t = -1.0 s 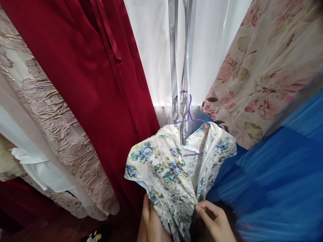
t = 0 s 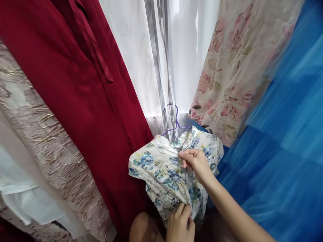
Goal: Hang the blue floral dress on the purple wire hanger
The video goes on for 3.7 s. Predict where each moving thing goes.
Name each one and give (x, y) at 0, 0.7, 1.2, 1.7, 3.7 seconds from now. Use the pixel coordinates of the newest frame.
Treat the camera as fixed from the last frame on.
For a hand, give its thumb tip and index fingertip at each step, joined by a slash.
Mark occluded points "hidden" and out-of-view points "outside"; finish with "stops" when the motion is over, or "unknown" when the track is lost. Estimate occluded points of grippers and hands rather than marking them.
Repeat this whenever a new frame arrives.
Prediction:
blue floral dress: (174, 175) (184, 183) (186, 177) (187, 172) (202, 195)
left hand: (187, 222)/(192, 218) (180, 154)/(179, 145) (163, 143)/(165, 145) unknown
right hand: (180, 151)/(181, 160) (189, 151)/(189, 157) (180, 158)/(183, 163) (191, 193)/(196, 196) unknown

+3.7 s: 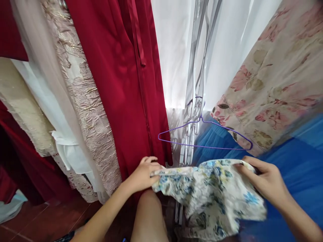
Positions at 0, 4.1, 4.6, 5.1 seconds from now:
blue floral dress: (212, 195) hidden (177, 180) (184, 169)

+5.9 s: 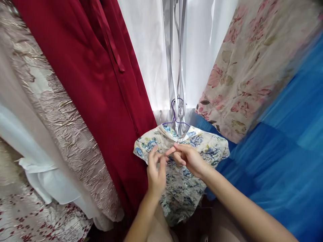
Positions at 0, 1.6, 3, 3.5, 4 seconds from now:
blue floral dress: (181, 171) (197, 189) (215, 185) (197, 180) (187, 180)
left hand: (163, 160)/(157, 148) (167, 168)/(171, 173) (188, 186)/(184, 171) (170, 191)/(170, 191) (146, 164)/(147, 168)
right hand: (174, 145)/(168, 156) (191, 185)/(188, 196) (211, 160)/(220, 162) (207, 133)/(213, 136) (197, 133)/(191, 129)

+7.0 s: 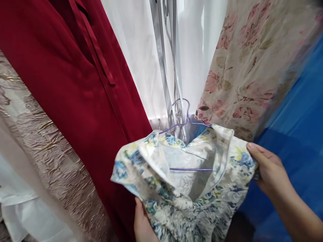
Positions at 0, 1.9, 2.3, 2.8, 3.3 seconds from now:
blue floral dress: (184, 192) (179, 186) (178, 189) (181, 184) (181, 183)
left hand: (138, 196)/(152, 182) (155, 206)/(158, 206) (153, 207)/(155, 204) (193, 232)/(192, 218) (189, 227)/(194, 235)
right hand: (243, 147)/(241, 143) (186, 199)/(187, 204) (183, 202)/(186, 207) (192, 223)/(197, 234) (194, 178)/(195, 182)

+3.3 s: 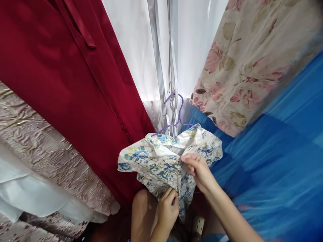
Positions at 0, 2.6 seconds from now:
blue floral dress: (171, 163) (191, 204)
right hand: (182, 159)/(183, 162) (208, 187)/(213, 191)

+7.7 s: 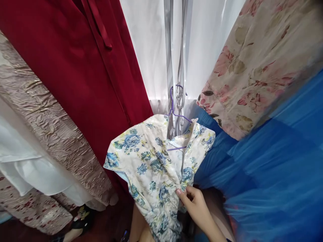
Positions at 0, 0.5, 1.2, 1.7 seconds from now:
blue floral dress: (160, 175) (160, 172) (166, 162) (169, 157)
right hand: (178, 191)/(185, 203) (183, 191)/(188, 197) (184, 190)/(183, 196) (188, 191)/(187, 194)

